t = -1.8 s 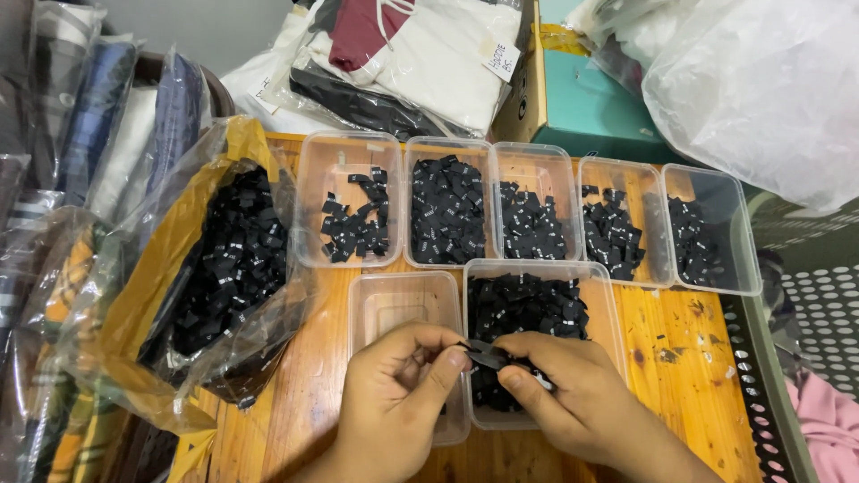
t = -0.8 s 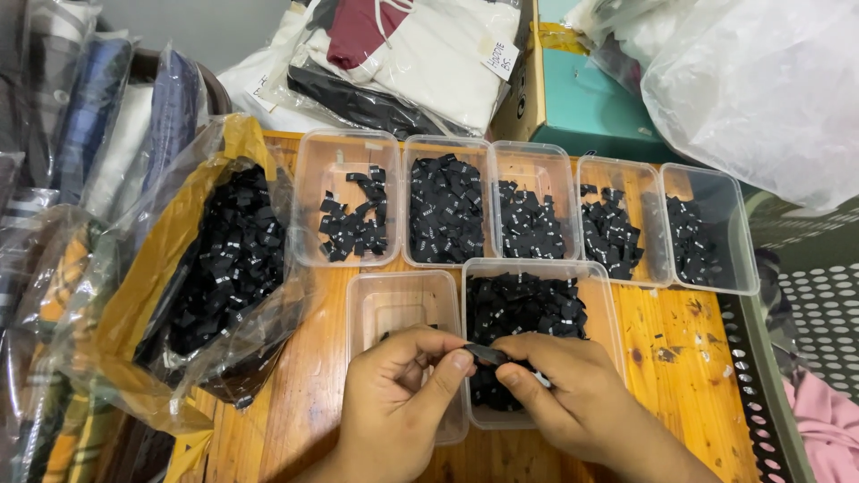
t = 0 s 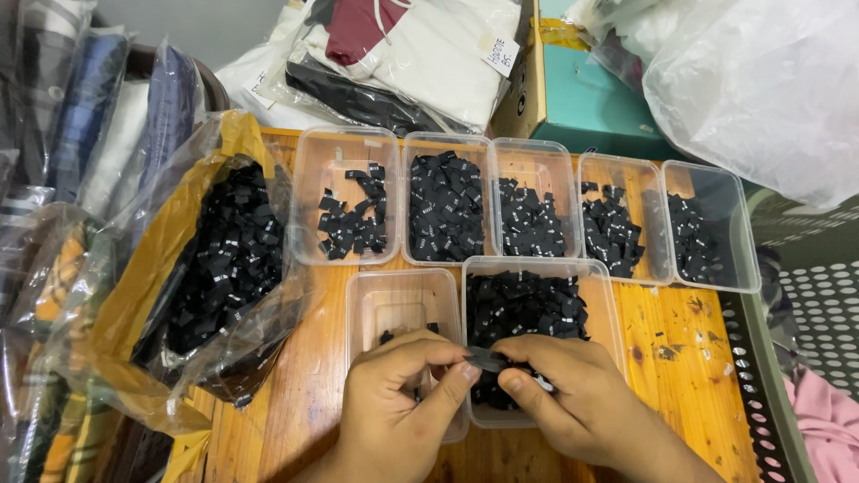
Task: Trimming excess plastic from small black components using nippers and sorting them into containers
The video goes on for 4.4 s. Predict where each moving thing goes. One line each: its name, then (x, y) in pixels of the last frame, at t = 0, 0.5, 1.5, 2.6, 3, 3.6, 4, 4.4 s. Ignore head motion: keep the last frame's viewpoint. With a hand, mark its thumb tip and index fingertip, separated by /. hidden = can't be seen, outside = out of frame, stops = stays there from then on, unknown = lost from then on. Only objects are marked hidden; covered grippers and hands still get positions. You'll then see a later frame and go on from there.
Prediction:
black thread nippers: (507, 365) (507, 364) (574, 322) (591, 283) (566, 359) (553, 356) (575, 337) (579, 320)
small black tag: (467, 357) (467, 355) (442, 316) hidden hidden hidden hidden hidden
left hand: (473, 365)/(473, 367) (473, 363)/(475, 370) (439, 335)/(427, 304) (433, 308)/(427, 269) (469, 339)/(470, 303) (470, 347)/(472, 311) (478, 358)/(481, 323) (489, 371)/(500, 348)
right hand: (507, 377)/(490, 357) (509, 374)/(493, 362) (575, 328)/(552, 302) (582, 296)/(570, 276) (554, 390)/(561, 361) (544, 374)/(530, 345) (546, 346)/(543, 337) (546, 335)/(538, 324)

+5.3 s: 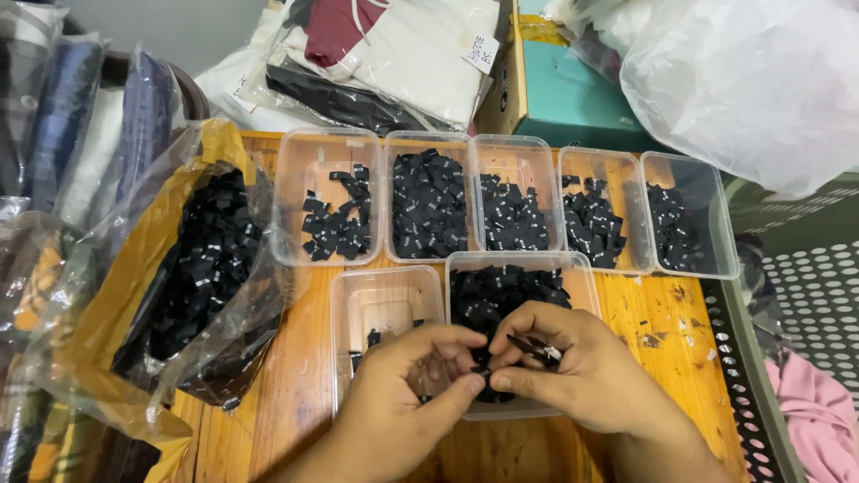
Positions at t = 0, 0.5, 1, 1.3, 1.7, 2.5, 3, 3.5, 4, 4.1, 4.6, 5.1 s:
black thread nippers: (536, 350) (521, 366) (534, 348) (514, 336) (494, 346) (482, 351) (476, 358) stops
small black tag: (483, 372) (476, 388) (476, 361) (453, 353) (447, 340) (445, 346) stops
left hand: (480, 378)/(484, 343) (480, 403)/(474, 333) (472, 373)/(475, 356) (449, 356)/(440, 361) (443, 353)/(449, 336) (444, 356)/(441, 354) (444, 361)/(442, 352) (445, 360)/(445, 353) stops
right hand: (492, 379)/(498, 352) (482, 383)/(487, 386) (488, 360)/(486, 365) (509, 350)/(477, 333) (494, 366)/(467, 343) (497, 360)/(467, 368) (488, 376)/(465, 363) (485, 378)/(468, 363) stops

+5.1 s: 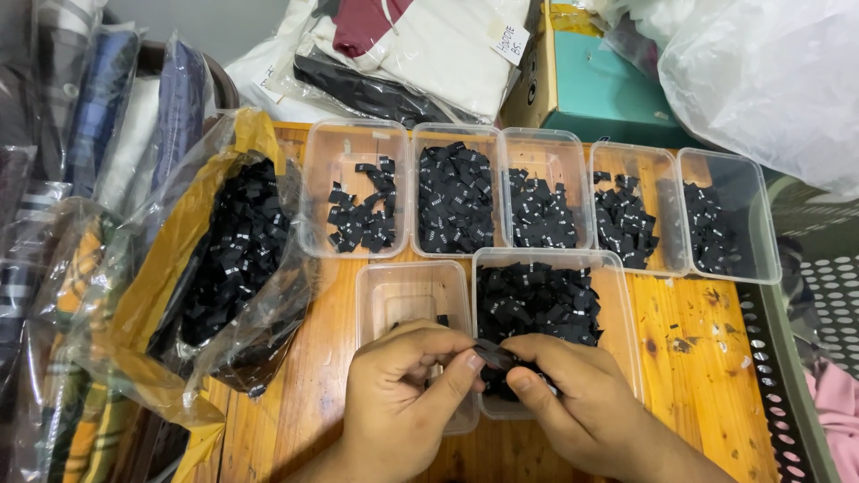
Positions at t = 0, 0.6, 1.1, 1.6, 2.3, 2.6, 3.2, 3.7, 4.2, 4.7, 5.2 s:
black thread nippers: (505, 358) (541, 324) (544, 312) (568, 352) (546, 360) (543, 361) (524, 348) (508, 361) stops
small black tag: (476, 349) (470, 343) (465, 338) (478, 353) (494, 370) (497, 365) (472, 337) (470, 340) (471, 341) stops
left hand: (478, 354)/(480, 354) (423, 315)/(432, 300) (449, 343)/(475, 309) (476, 377)/(514, 342) (481, 368)/(491, 365) (486, 368)/(483, 368) (463, 344)/(480, 328) (465, 348)/(471, 343) (470, 349)/(471, 340) (469, 350)/(470, 344) (472, 351)/(476, 348)
right hand: (514, 376)/(499, 355) (556, 339)/(525, 324) (564, 334)/(527, 322) (531, 377)/(545, 386) (502, 375)/(505, 366) (497, 377)/(503, 366) (535, 357)/(496, 346) (508, 378)/(494, 353) stops

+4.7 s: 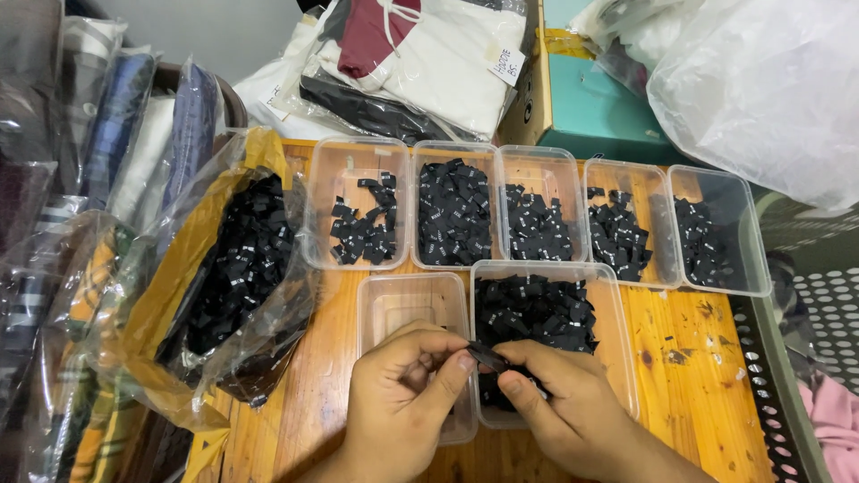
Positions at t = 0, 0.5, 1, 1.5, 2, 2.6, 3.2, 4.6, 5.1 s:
black thread nippers: (505, 366) (506, 367) (506, 368) (509, 364) (506, 367) (513, 348) (540, 316) (613, 294) (603, 305)
small black tag: (470, 349) (472, 353) (472, 353) (477, 353) (471, 354) (468, 347) (400, 285) hidden hidden
left hand: (468, 357)/(469, 351) (470, 357)/(474, 354) (470, 358)/(473, 355) (469, 357)/(475, 354) (471, 359)/(474, 356) (462, 351)/(471, 342) (388, 296)/(408, 268) unknown
right hand: (506, 378)/(490, 356) (508, 383)/(493, 361) (508, 381)/(489, 361) (513, 376)/(498, 355) (507, 380)/(490, 360) (518, 364)/(498, 349) (553, 337)/(530, 324) (584, 292)/(611, 318) (592, 317)/(579, 294)

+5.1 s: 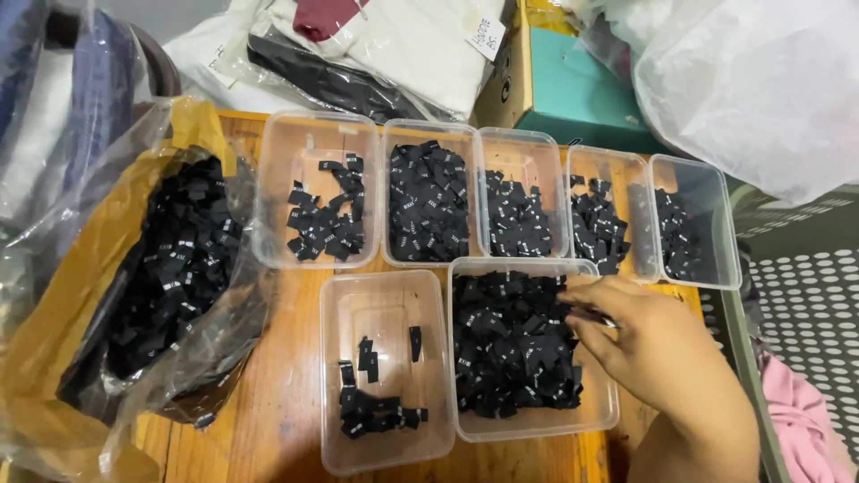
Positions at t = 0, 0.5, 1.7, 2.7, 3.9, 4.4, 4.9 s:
black thread nippers: (588, 313) (574, 336) (544, 387) (527, 393) (543, 401) (560, 386) (560, 382)
small black tag: hidden hidden (483, 417) (464, 419) (470, 409) (464, 375) (485, 389)
right hand: (576, 325)/(562, 300) (562, 344)/(544, 302) (490, 416)/(495, 416) (471, 418)/(473, 414) (486, 403)/(481, 407) (507, 386)/(492, 366) (505, 392)/(505, 393)

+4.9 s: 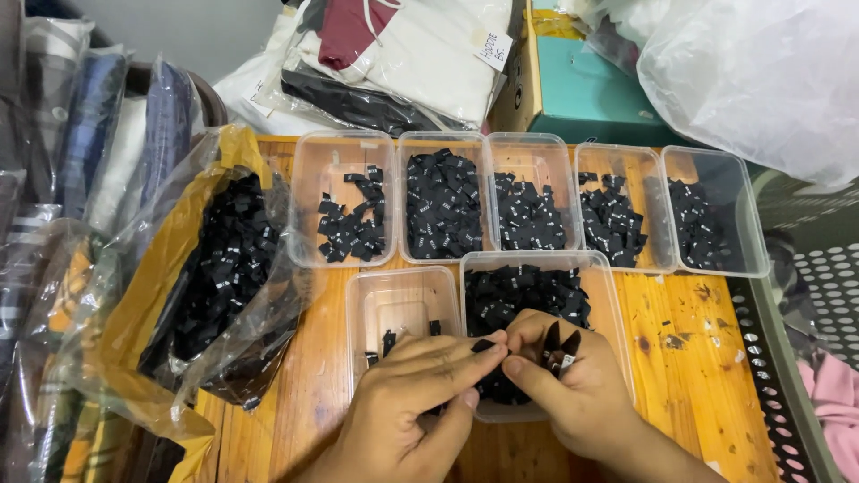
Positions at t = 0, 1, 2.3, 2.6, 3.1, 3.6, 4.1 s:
black thread nippers: (560, 350) (502, 347) (480, 375) stops
small black tag: (482, 346) (452, 348) (456, 355) stops
left hand: (470, 386)/(501, 344) (450, 356)/(444, 345) (453, 366)/(432, 350) stops
right hand: (509, 361)/(509, 362) (501, 363)/(473, 344) (481, 399)/(461, 378) (481, 399)/(463, 378) (483, 398)/(468, 387) (483, 400)/(465, 382) (485, 402)/(464, 381)

